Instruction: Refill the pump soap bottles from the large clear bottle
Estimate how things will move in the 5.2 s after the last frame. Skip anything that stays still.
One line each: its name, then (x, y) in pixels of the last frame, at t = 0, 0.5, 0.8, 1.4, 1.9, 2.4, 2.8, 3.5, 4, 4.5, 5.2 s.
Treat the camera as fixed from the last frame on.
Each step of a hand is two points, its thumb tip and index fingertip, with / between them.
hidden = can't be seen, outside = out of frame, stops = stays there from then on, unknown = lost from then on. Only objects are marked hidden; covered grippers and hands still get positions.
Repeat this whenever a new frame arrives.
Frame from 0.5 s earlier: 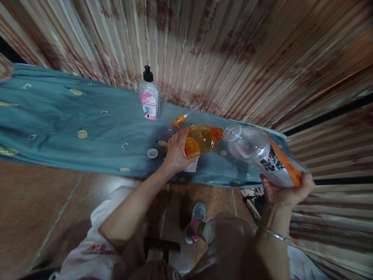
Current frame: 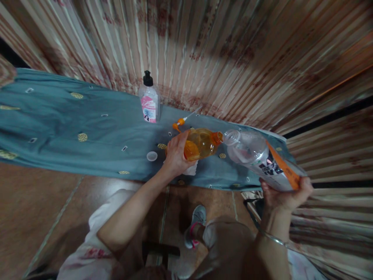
right hand: (307, 179)/(286, 163) (307, 180)/(286, 163) (309, 180)/(287, 163) (310, 181)/(290, 164) (311, 181)/(290, 165) (313, 181)/(289, 166) (312, 181)/(290, 166) (313, 182)/(291, 164) (315, 182)/(290, 165) stops

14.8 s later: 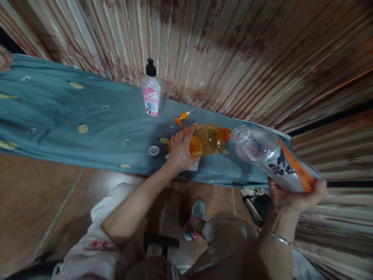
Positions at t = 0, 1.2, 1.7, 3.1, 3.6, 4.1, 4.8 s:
large clear bottle with orange and white label: (277, 158) (276, 159) (277, 159) (265, 157) (266, 155) (268, 155) (269, 156)
left hand: (198, 155)/(195, 126) (197, 155)/(195, 127) (198, 156)/(194, 127) (192, 159)/(188, 129) (192, 158)/(187, 129) (192, 160)/(189, 131) (192, 159)/(189, 131)
right hand: (325, 181)/(302, 165) (324, 181)/(301, 166) (322, 181)/(300, 164) (308, 174)/(289, 163) (310, 173)/(292, 160) (313, 174)/(295, 162) (317, 176)/(298, 162)

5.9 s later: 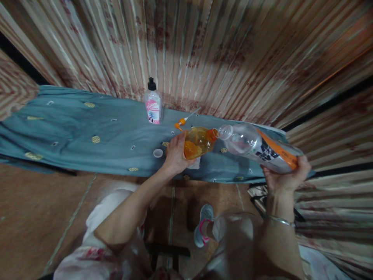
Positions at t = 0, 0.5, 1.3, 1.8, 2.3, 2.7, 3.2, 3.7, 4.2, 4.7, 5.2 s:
large clear bottle with orange and white label: (261, 147) (261, 147) (262, 147) (261, 147) (261, 147) (262, 147) (260, 146) (251, 145) (245, 142) (250, 143) (253, 144)
right hand: (303, 157)/(288, 148) (304, 157)/(288, 149) (305, 157)/(290, 149) (304, 157)/(289, 148) (303, 157)/(288, 149) (304, 157)/(289, 150) (303, 157)/(286, 150) (293, 154)/(276, 148) (282, 150)/(266, 146) (290, 152)/(273, 146) (294, 153)/(277, 146)

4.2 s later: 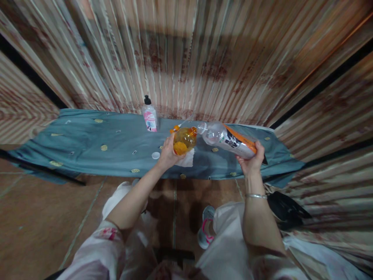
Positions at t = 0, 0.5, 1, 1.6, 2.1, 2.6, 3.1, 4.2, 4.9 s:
large clear bottle with orange and white label: (230, 140) (234, 140) (236, 141) (238, 141) (241, 142) (242, 142) stops
right hand: (259, 142)/(247, 141) (264, 143)/(253, 141) (268, 144)/(256, 140) (271, 145)/(260, 142) (273, 147)/(260, 143) (275, 146)/(261, 143) stops

